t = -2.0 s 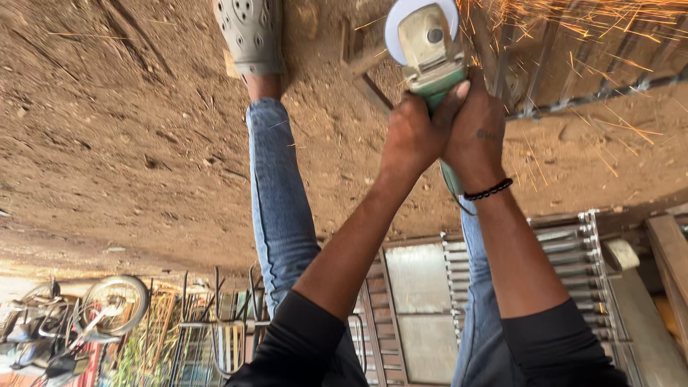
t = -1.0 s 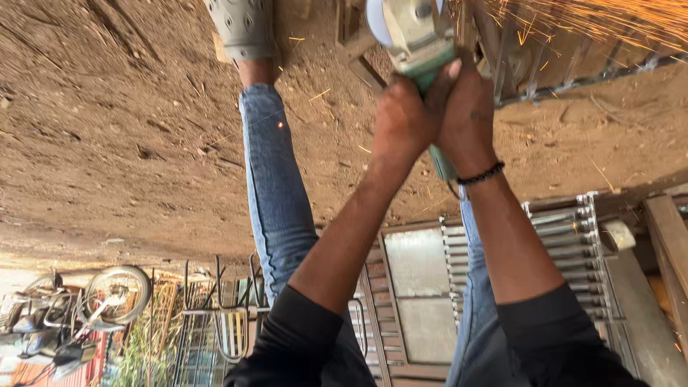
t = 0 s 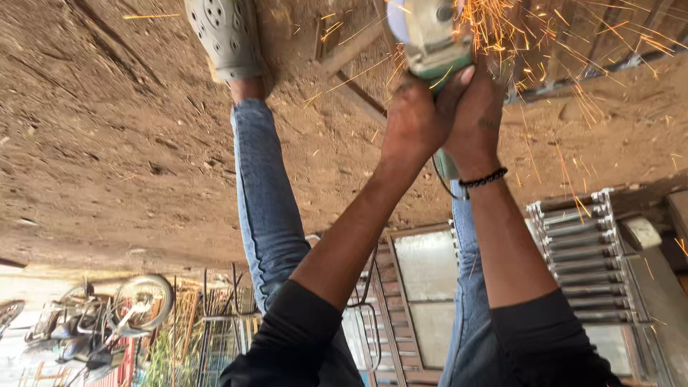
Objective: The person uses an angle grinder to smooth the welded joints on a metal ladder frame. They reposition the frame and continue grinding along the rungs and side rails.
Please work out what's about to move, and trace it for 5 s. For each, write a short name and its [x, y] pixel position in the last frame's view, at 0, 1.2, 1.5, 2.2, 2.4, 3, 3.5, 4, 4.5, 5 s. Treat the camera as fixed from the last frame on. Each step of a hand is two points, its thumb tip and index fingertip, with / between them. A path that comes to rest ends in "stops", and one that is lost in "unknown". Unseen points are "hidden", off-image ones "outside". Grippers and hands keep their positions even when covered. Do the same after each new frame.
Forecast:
green angle grinder: [439, 58] [467, 57] [467, 55] [471, 56] [465, 60] [458, 60] [449, 72] [440, 74] [435, 102] [447, 29]
left hand: [468, 77]/[433, 85] [499, 69]/[452, 54] [499, 70]/[443, 54] [502, 66]/[474, 62] [500, 68]/[453, 58] [488, 69]/[447, 62] [484, 77]/[448, 89] [474, 79]/[435, 87] [461, 127]/[427, 123] [477, 48]/[432, 61]
right hand: [454, 61]/[451, 66] [469, 65]/[481, 48] [467, 57]/[492, 25] [467, 50]/[486, 31] [457, 56]/[480, 54] [475, 54]/[483, 74] [485, 68]/[466, 94] [458, 79]/[458, 92] [438, 123]/[448, 105] [452, 50]/[465, 39]

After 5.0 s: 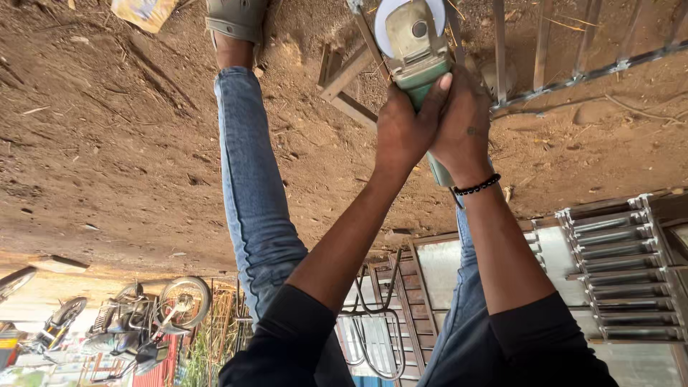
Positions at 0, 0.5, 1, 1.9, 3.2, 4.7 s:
green angle grinder: [421, 71] [419, 73] [450, 52] [447, 48] [442, 55] [464, 56]
left hand: [447, 87]/[415, 94] [448, 90]/[415, 104] [480, 73]/[431, 82] [474, 79]/[435, 85] [472, 81]/[427, 93] [493, 75]/[440, 74]
right hand: [424, 89]/[436, 79] [431, 85]/[437, 98] [442, 70]/[461, 56] [430, 77]/[452, 66] [445, 74]/[450, 79] [478, 59]/[472, 64]

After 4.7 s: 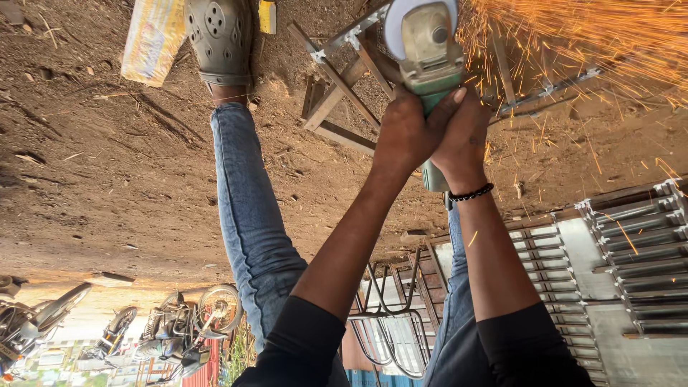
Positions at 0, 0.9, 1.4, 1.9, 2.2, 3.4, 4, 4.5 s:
green angle grinder: [432, 77] [431, 72] [428, 72] [433, 74] [433, 70] [430, 75] [432, 70] [467, 66]
left hand: [462, 94]/[416, 93] [461, 98]/[428, 102] [457, 100]/[419, 117] [464, 101]/[427, 120] [464, 100]/[420, 113] [461, 91]/[426, 114] [465, 89]/[430, 110] [495, 83]/[438, 88]
right hand: [443, 81]/[441, 84] [436, 93]/[433, 90] [426, 103]/[439, 97] [428, 100]/[438, 116] [434, 95]/[441, 102] [417, 102]/[450, 87] [421, 98]/[442, 95] [471, 70]/[467, 83]

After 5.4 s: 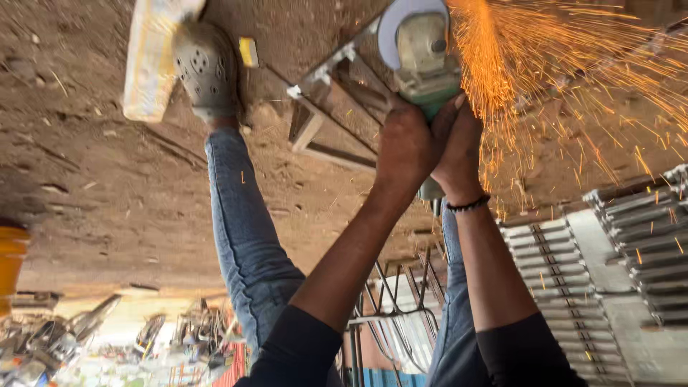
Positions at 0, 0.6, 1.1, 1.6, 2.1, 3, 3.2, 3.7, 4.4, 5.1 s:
green angle grinder: [429, 88] [431, 71] [439, 78] [432, 71] [438, 79] [436, 64] [435, 71] [461, 107] [447, 164] [448, 87]
left hand: [460, 101]/[406, 108] [463, 93]/[413, 98] [469, 92]/[415, 95] [465, 93]/[426, 98] [468, 86]/[417, 91] [465, 90]/[426, 107] [464, 93]/[425, 93] [486, 122]/[433, 115] [481, 188]/[447, 171] [474, 101]/[432, 101]
right hand: [451, 92]/[436, 109] [450, 84]/[443, 107] [450, 81]/[443, 92] [439, 90]/[446, 96] [430, 86]/[443, 87] [444, 77]/[444, 102] [437, 85]/[452, 93] [448, 120]/[463, 118] [440, 181]/[453, 164] [438, 105]/[461, 88]

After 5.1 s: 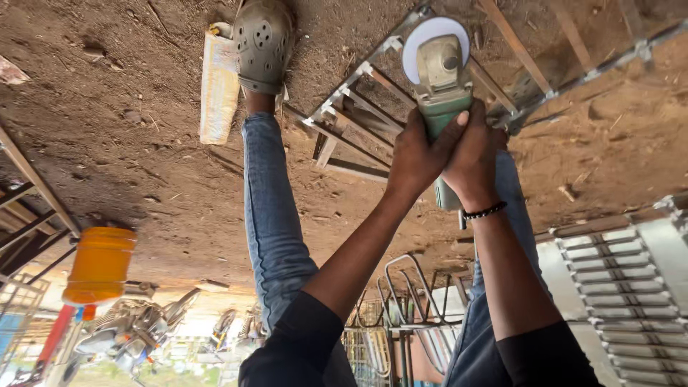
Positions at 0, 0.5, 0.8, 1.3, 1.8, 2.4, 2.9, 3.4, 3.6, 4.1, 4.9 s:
green angle grinder: [444, 102] [439, 101] [439, 95] [436, 96] [435, 103] [430, 114] [446, 104] [442, 104] [436, 115] [448, 116] [443, 108]
left hand: [466, 116]/[433, 115] [467, 113]/[426, 117] [467, 112]/[429, 120] [462, 123]/[428, 130] [464, 127]/[431, 135] [459, 123]/[422, 122] [478, 119]/[439, 127] [473, 123]/[438, 139] [467, 121]/[432, 132] [480, 119]/[433, 129] [477, 120]/[438, 131]
right hand: [434, 120]/[458, 102] [437, 112]/[451, 101] [442, 109]/[453, 104] [436, 115]/[441, 106] [433, 129]/[446, 121] [437, 122]/[448, 113] [446, 125]/[462, 116] [431, 129]/[458, 119] [437, 123]/[454, 121] [444, 120]/[465, 119] [449, 109]/[455, 115]

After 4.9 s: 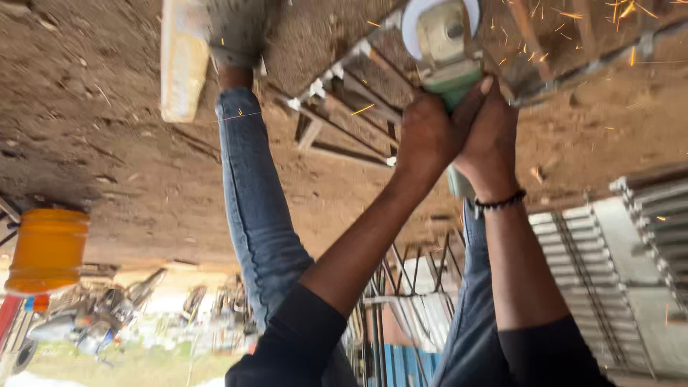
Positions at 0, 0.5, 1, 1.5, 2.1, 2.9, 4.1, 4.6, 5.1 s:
green angle grinder: [449, 75] [458, 65] [476, 65] [461, 73] [468, 58] [480, 62] [482, 57] [481, 58] [471, 66]
left hand: [488, 90]/[438, 103] [489, 97]/[442, 123] [513, 78]/[449, 79] [507, 71]/[448, 67] [513, 70]/[445, 77] [512, 80]/[451, 79] [523, 81]/[463, 76] [515, 85]/[458, 86] [509, 78]/[443, 85]
right hand: [461, 76]/[464, 84] [470, 79]/[467, 97] [485, 66]/[477, 80] [471, 68]/[470, 67] [476, 67]/[478, 79] [490, 64]/[481, 83] [471, 81]/[480, 90] [485, 73]/[486, 98] [492, 67]/[475, 87]

